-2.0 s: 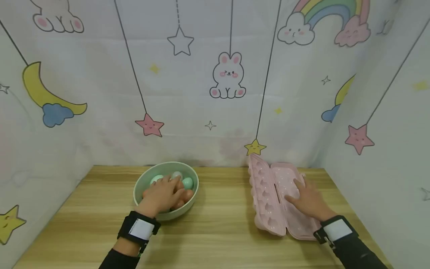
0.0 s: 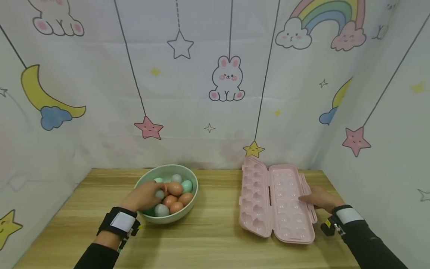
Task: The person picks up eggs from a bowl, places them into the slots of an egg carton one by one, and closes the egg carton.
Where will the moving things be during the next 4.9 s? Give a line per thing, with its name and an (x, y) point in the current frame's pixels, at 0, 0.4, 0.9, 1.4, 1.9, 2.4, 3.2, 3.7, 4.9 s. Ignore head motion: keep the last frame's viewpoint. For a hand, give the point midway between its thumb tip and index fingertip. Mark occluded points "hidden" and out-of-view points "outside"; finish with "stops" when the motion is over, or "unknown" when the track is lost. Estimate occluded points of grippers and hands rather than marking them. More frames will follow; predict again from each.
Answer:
pink egg carton: (275, 201) (271, 202) (268, 203) (266, 204) (264, 208) (263, 213) (260, 215) stops
grey egg: (159, 194) (159, 192) (163, 187) (185, 180) (216, 186) hidden hidden hidden (228, 181)
left hand: (161, 194) (162, 191) (166, 185) (188, 177) (217, 186) (232, 185) (230, 178) unknown
right hand: (295, 193) (292, 190) (291, 187) (287, 185) (284, 187) (281, 184) stops

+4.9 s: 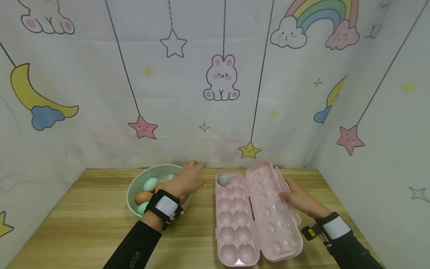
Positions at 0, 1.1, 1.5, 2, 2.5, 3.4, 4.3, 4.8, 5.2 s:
brown egg: hidden (172, 189) (174, 188) (176, 182) (190, 173) hidden hidden hidden hidden
left hand: (203, 172) (174, 188) (174, 186) (174, 185) (188, 176) (227, 176) (237, 179) stops

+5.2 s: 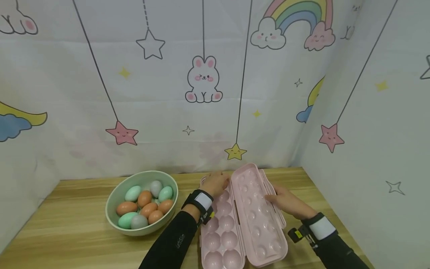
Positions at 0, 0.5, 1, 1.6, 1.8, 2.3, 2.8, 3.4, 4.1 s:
left hand: (224, 182) (224, 181) (213, 179) (167, 200) (163, 205) (157, 212) (158, 213) (158, 213) (166, 198)

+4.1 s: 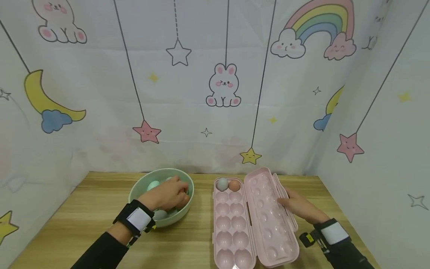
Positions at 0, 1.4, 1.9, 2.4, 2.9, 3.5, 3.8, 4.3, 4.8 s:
left hand: (183, 193) (224, 190) (225, 190) (223, 193) (220, 191) (193, 186) (185, 192) (182, 196) (187, 199)

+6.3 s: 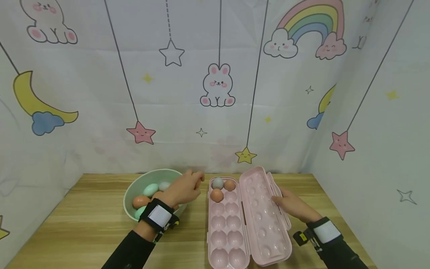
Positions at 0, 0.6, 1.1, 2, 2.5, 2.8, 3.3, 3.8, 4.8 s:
left hand: (198, 184) (225, 187) (233, 191) (232, 194) (232, 194) (230, 193) (212, 182) (182, 182) (177, 194)

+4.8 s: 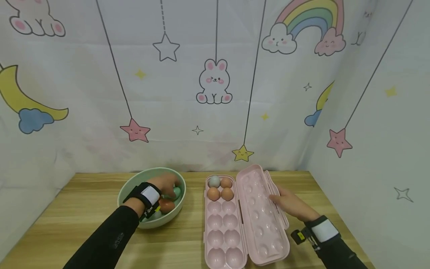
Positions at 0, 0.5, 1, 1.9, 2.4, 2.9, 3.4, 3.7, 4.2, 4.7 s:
mint green egg: (175, 193) (176, 193) (176, 181) (192, 181) (207, 189) (216, 201) (218, 207) stops
left hand: (173, 193) (173, 194) (177, 182) (196, 182) (207, 188) (217, 199) (218, 205) stops

